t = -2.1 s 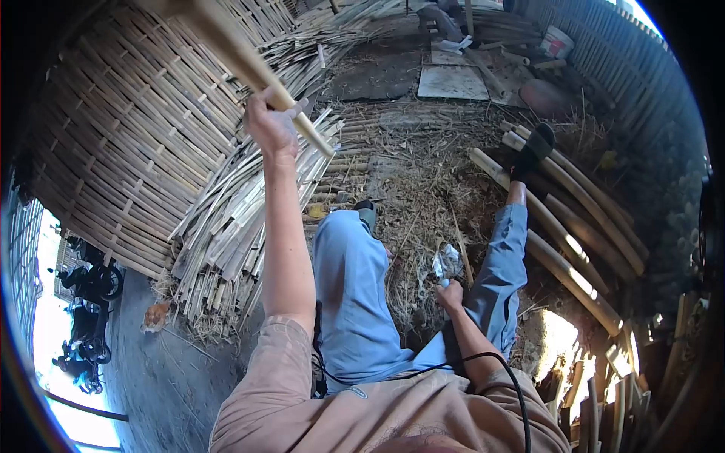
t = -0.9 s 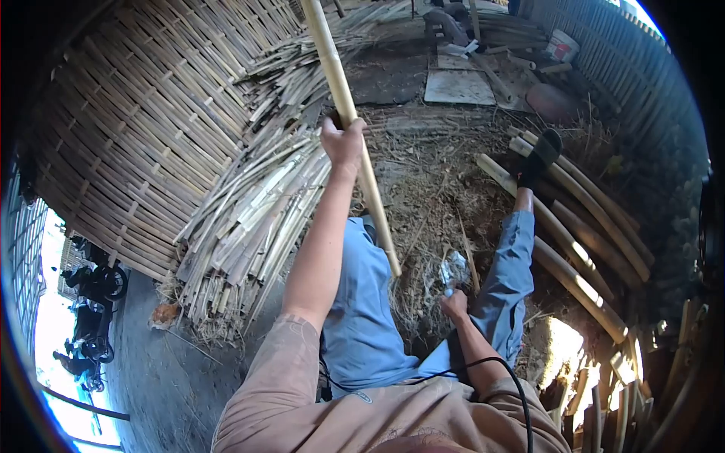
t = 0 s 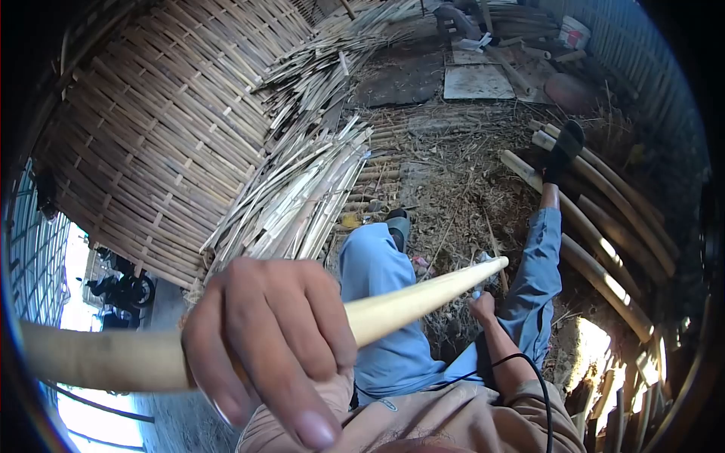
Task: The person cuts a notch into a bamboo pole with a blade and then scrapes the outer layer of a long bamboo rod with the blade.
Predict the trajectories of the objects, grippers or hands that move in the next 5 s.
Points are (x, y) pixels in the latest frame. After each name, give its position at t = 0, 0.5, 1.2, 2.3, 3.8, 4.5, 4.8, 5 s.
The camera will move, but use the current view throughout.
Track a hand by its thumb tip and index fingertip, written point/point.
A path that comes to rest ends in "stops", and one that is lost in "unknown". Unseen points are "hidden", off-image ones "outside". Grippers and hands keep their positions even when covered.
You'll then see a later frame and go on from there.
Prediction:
long pale bamboo pole: (391, 311) (423, 303) (381, 194) (368, 189) (369, 216) (356, 216) (351, 223) (346, 225)
long steel knife: (476, 288) (476, 285) (487, 276) (473, 268) (478, 269) (484, 252) (472, 256) (467, 256)
left hand: (238, 401)/(233, 406) (299, 449)/outside (357, 165)/(348, 154) (335, 164)/(334, 160) (308, 181)/(304, 190) (292, 191)/(294, 196) (286, 196)/(285, 202) (282, 200)/(281, 205)
right hand: (470, 299)/(475, 298) (470, 298)/(476, 298) (473, 297)/(471, 305) (466, 292)/(479, 286) (473, 288)/(477, 286) (479, 274)/(486, 271) (470, 284)/(479, 278) (463, 287)/(470, 281)

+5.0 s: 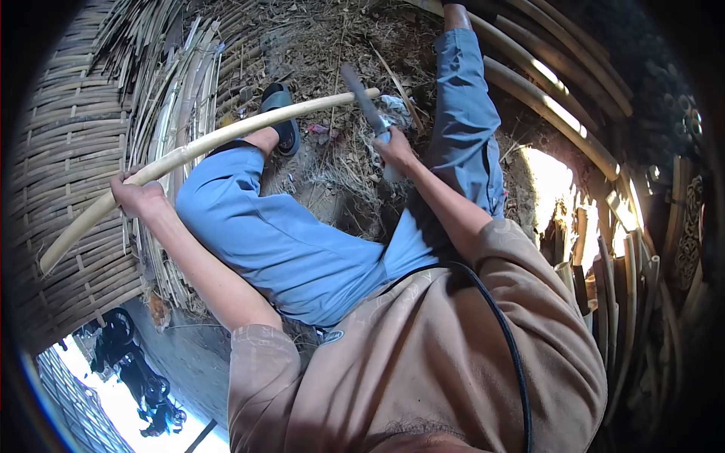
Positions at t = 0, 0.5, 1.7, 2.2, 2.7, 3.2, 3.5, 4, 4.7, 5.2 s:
left hand: (122, 173)/(125, 179) (131, 181)/(133, 189) (133, 186)/(138, 196) (136, 189)/(142, 198) (137, 186)/(141, 195) (141, 189)/(141, 199) (130, 186)/(134, 192) stops

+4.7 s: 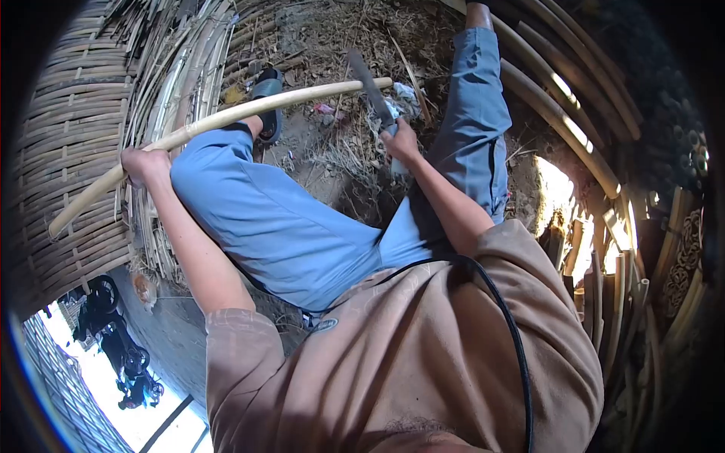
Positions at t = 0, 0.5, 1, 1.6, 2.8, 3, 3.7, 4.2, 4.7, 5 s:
long pale bamboo pole: (212, 122) (210, 121) (208, 127) (207, 126) (207, 127) (206, 127) (209, 128) (204, 133) (206, 125) (224, 105)
long steel knife: (374, 93) (367, 94) (379, 91) (374, 92) (382, 92) (381, 92) (386, 91) (386, 90) (394, 94) (385, 73)
left hand: (133, 148)/(135, 157) (133, 149)/(136, 156) (129, 153)/(132, 159) (126, 157)/(130, 160) (129, 176)/(122, 156) (129, 175)/(121, 152) (127, 175)/(122, 154) (128, 179)/(123, 156) (92, 173)/(100, 171) (105, 162)/(111, 166)
right hand: (384, 130)/(394, 121) (380, 135)/(389, 129) (385, 128)/(392, 129) (384, 131)/(393, 128) (389, 130)/(397, 127) (386, 130)/(394, 128) (381, 132)/(390, 130) (382, 130)/(391, 127) (395, 131)/(401, 125) (393, 117)/(402, 112)

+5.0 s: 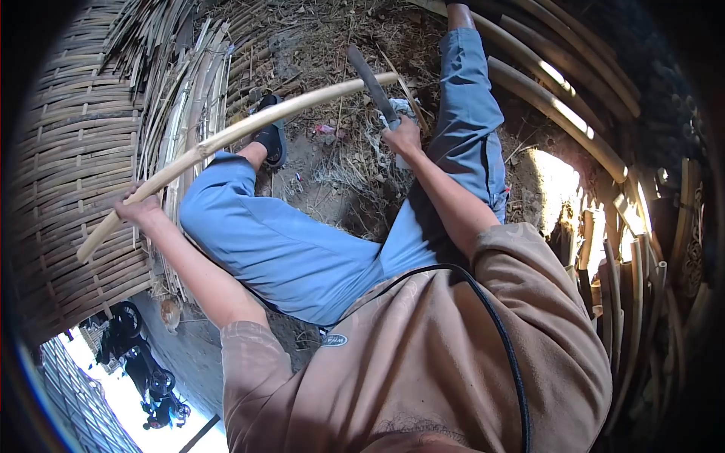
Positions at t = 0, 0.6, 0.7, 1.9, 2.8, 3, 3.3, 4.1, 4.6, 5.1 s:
long pale bamboo pole: (227, 136) (234, 149) (238, 148) (234, 151) (232, 151) (231, 151) (233, 149) (233, 149) (233, 148) (217, 154)
long steel knife: (375, 88) (397, 87) (384, 93) (364, 96) (376, 89) (366, 96) (372, 96) (378, 91) (392, 89) (379, 99)
left hand: (120, 195)/(126, 198) (140, 202)/(144, 205) (139, 201)/(144, 203) (137, 211)/(142, 209) (139, 215)/(133, 207) (139, 215)/(134, 207) (142, 218)/(132, 206) (130, 212)/(136, 204) (129, 214)/(130, 196) (117, 217)/(114, 195)

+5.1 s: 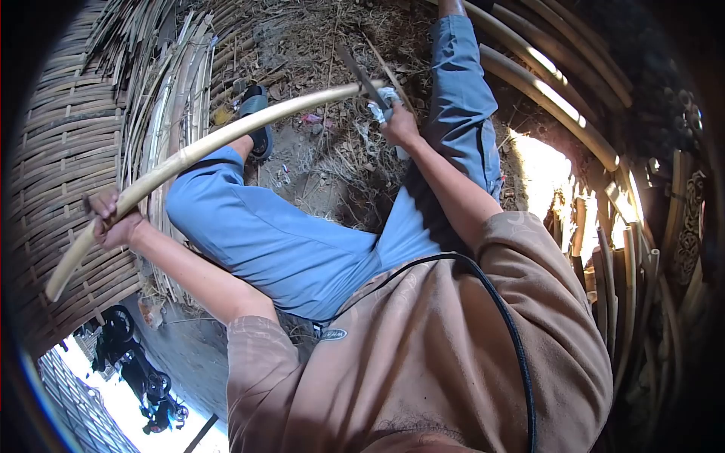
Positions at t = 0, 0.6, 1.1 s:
long pale bamboo pole: (202, 147) (189, 151) (187, 150)
left hand: (100, 221)/(96, 198) (87, 225)/(89, 213) (85, 222)/(88, 212)
right hand: (384, 120)/(391, 107) (376, 125)/(378, 117) (380, 127)/(383, 119)

